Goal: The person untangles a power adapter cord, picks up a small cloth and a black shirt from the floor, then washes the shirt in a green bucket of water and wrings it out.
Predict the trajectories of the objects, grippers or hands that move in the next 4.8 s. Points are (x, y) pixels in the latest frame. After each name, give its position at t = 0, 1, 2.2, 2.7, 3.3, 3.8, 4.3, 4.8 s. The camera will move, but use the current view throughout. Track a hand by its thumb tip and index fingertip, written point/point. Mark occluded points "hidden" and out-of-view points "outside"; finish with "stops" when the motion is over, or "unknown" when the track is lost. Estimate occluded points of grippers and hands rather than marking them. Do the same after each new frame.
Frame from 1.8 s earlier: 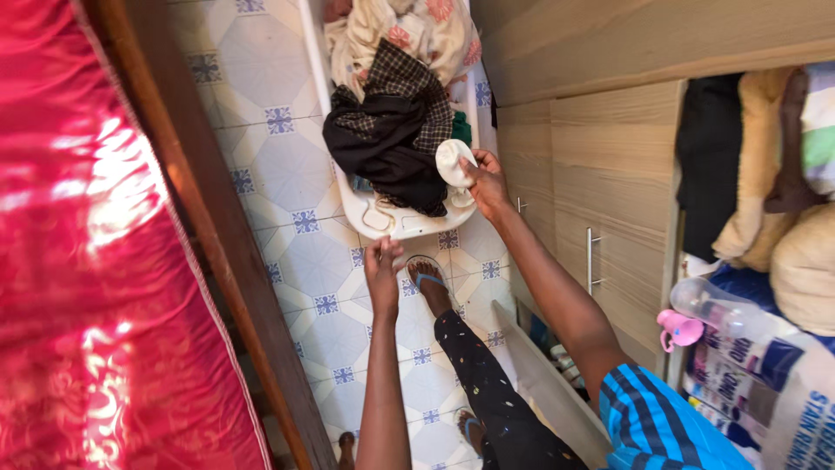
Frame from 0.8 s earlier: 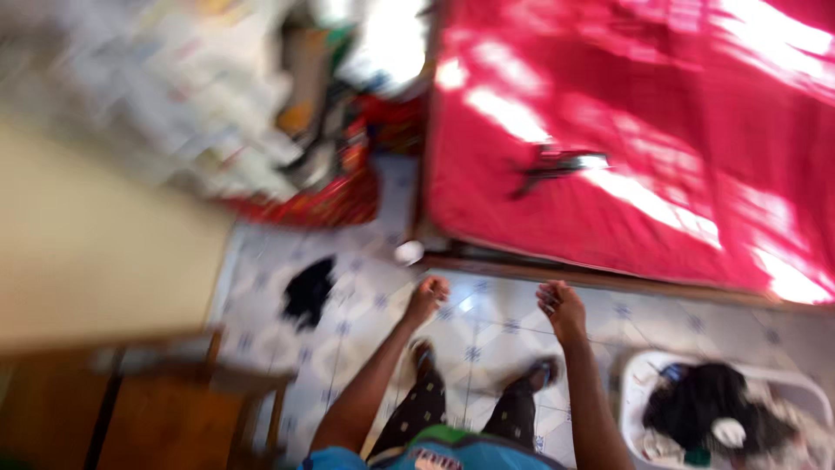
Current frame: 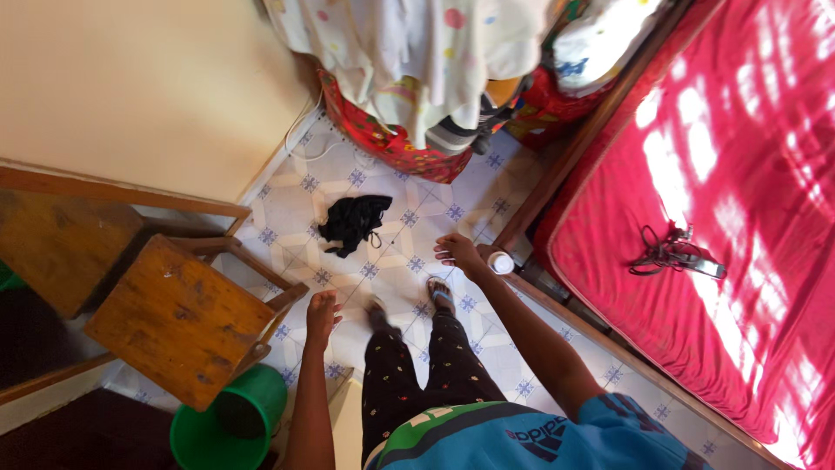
black shirt: (354, 222) (360, 215) (342, 188) (309, 190) (311, 202) (324, 202) (311, 190) (383, 231)
left hand: (336, 286)/(336, 288) (346, 211)/(335, 204) (338, 190)/(349, 163) (305, 201)/(284, 191) (295, 221)/(277, 212) (310, 188)/(300, 178) (308, 215)/(294, 192) (387, 247)/(364, 237)
right hand: (440, 238)/(437, 241) (366, 199)/(383, 197) (345, 204)/(363, 205) (308, 201)/(325, 181) (345, 193)/(348, 178) (374, 215)/(375, 203) (315, 211)/(325, 189) (394, 231)/(399, 219)

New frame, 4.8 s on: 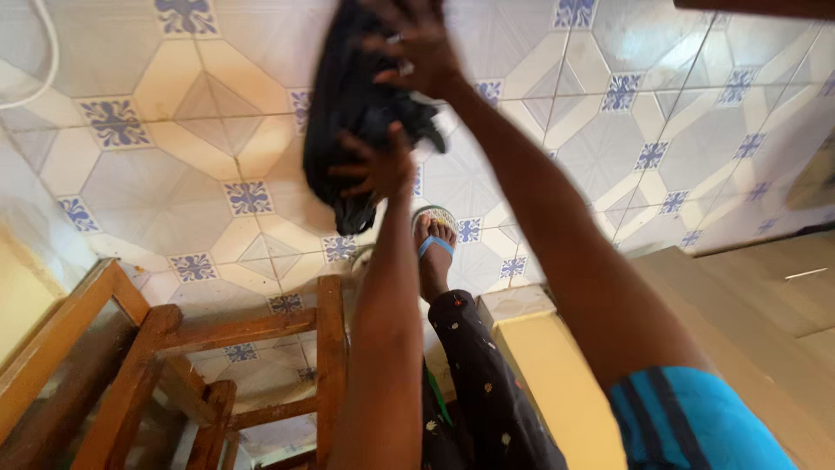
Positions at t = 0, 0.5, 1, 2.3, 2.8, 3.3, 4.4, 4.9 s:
black shirt: (361, 111) (363, 144) (327, 188) (467, 264) stops
wooden stool: (209, 418) (209, 418) (209, 418) outside (238, 457) (215, 373) outside outside
left hand: (392, 125)/(334, 141) (363, 178)/(368, 131) (339, 210)/(289, 215) outside outside outside outside outside
right hand: (378, 84)/(364, 46) (399, 183)/(434, 173) (348, 200)/(336, 162) outside (366, 446)/(370, 444) (398, 466)/(413, 437) (80, 9)/outside (236, 313)/(295, 240)

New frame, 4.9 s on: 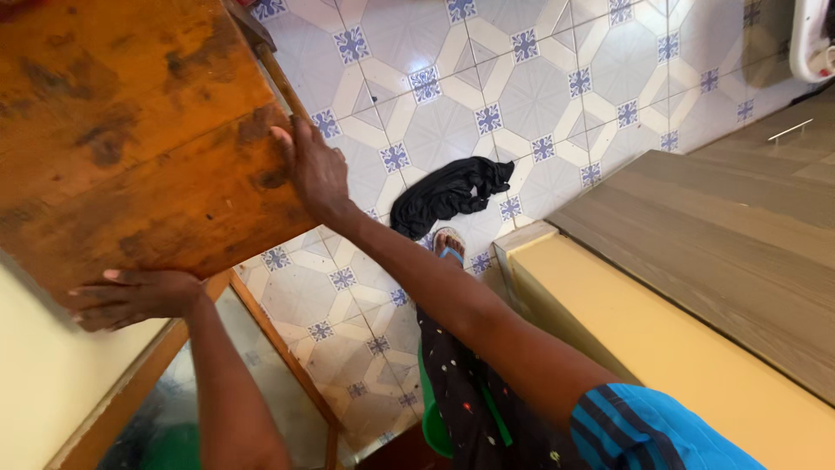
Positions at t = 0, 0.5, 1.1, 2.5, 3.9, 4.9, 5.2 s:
black shirt: (447, 192) (447, 192) (447, 192) (447, 178) (386, 267) (419, 310) (482, 382)
wooden stool: (137, 144) (158, 162) (165, 181) stops
left hand: (114, 279)/(74, 297) (82, 282)/(51, 330) (200, 277)/(173, 280) (461, 197)/(438, 166) (371, 274)/(377, 249) (395, 341)/(393, 324) (447, 411)/(447, 388)
right hand: (274, 136)/(296, 120) (264, 138)/(280, 129) (357, 159)/(351, 146) unknown

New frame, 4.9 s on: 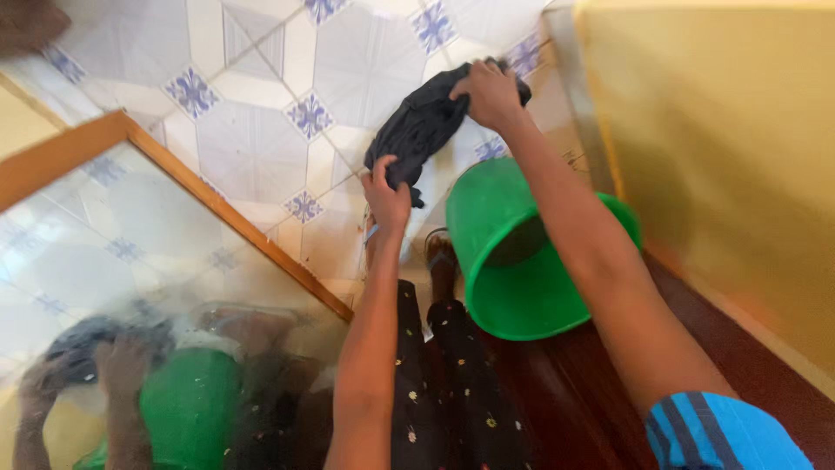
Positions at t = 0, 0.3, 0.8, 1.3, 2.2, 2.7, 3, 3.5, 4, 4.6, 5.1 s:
black shirt: (428, 120) (576, 163) (651, 307) (651, 307) outside outside hidden outside outside hidden outside
green bucket: (541, 255) (541, 255) (541, 255) (530, 259) outside outside outside outside stops
left hand: (401, 188)/(392, 159) (498, 256)/(493, 211) (565, 328)/(542, 275) (460, 265)/(441, 253) outside outside outside outside outside outside outside
right hand: (475, 109)/(459, 102) (625, 179)/(627, 144) (629, 289)/(659, 270) (605, 286)/(602, 286) outside outside outside outside outside outside outside

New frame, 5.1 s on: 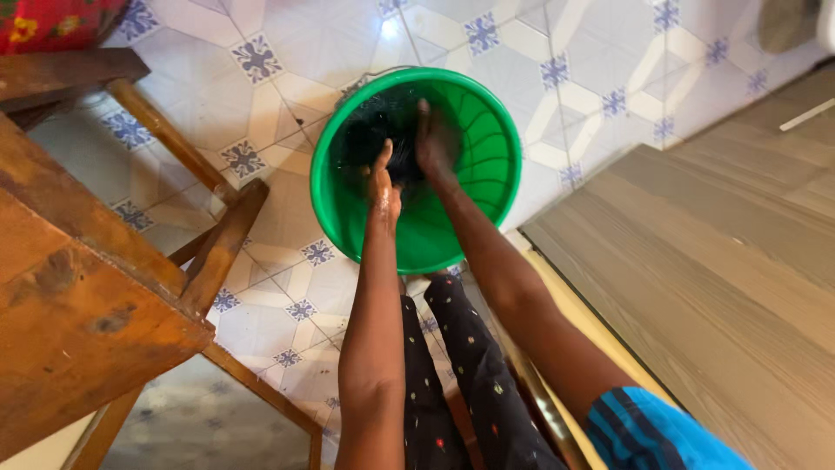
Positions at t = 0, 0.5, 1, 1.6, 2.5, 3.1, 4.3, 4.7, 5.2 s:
black shirt: (389, 141) (404, 150) (440, 226) (476, 236) (439, 194) (460, 232) (505, 323) (442, 254) (427, 213)
left hand: (384, 153)/(377, 153) (409, 159)/(441, 169) (406, 175)/(419, 174) (468, 273)/(502, 221) (479, 245)/(426, 205) (460, 235)/(470, 223) (539, 371)/(469, 300) (483, 280)/(424, 244) (458, 249)/(402, 234)
right hand: (423, 112)/(428, 118) (421, 194)/(420, 168) (484, 295)/(513, 249) (531, 250)/(498, 224) (419, 194)/(421, 165) (414, 200)/(419, 154) (480, 327)/(497, 349) (407, 222)/(426, 246) (425, 150)/(425, 177)

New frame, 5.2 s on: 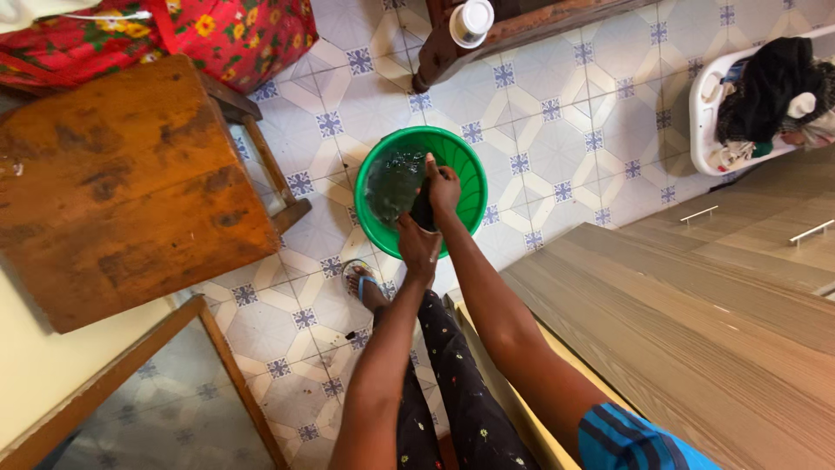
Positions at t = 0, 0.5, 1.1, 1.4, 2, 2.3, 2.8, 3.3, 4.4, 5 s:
black shirt: (424, 205) (450, 215) (450, 216) (468, 198) (522, 237) (522, 277) (460, 247) (439, 298) hidden outside
left hand: (441, 224)/(407, 209) (420, 226)/(402, 215) (470, 247)/(447, 213) (496, 242)/(463, 203) (571, 289)/(523, 241) (468, 247)/(415, 209) (264, 190)/(232, 195) (379, 247)/(331, 227) unknown
right hand: (428, 158)/(426, 179) (454, 194)/(443, 190) (505, 181)/(476, 181) (510, 182)/(502, 176) (558, 213)/(540, 208) (661, 198)/(642, 166) (683, 198)/(685, 181) (547, 229)/(549, 191) unknown

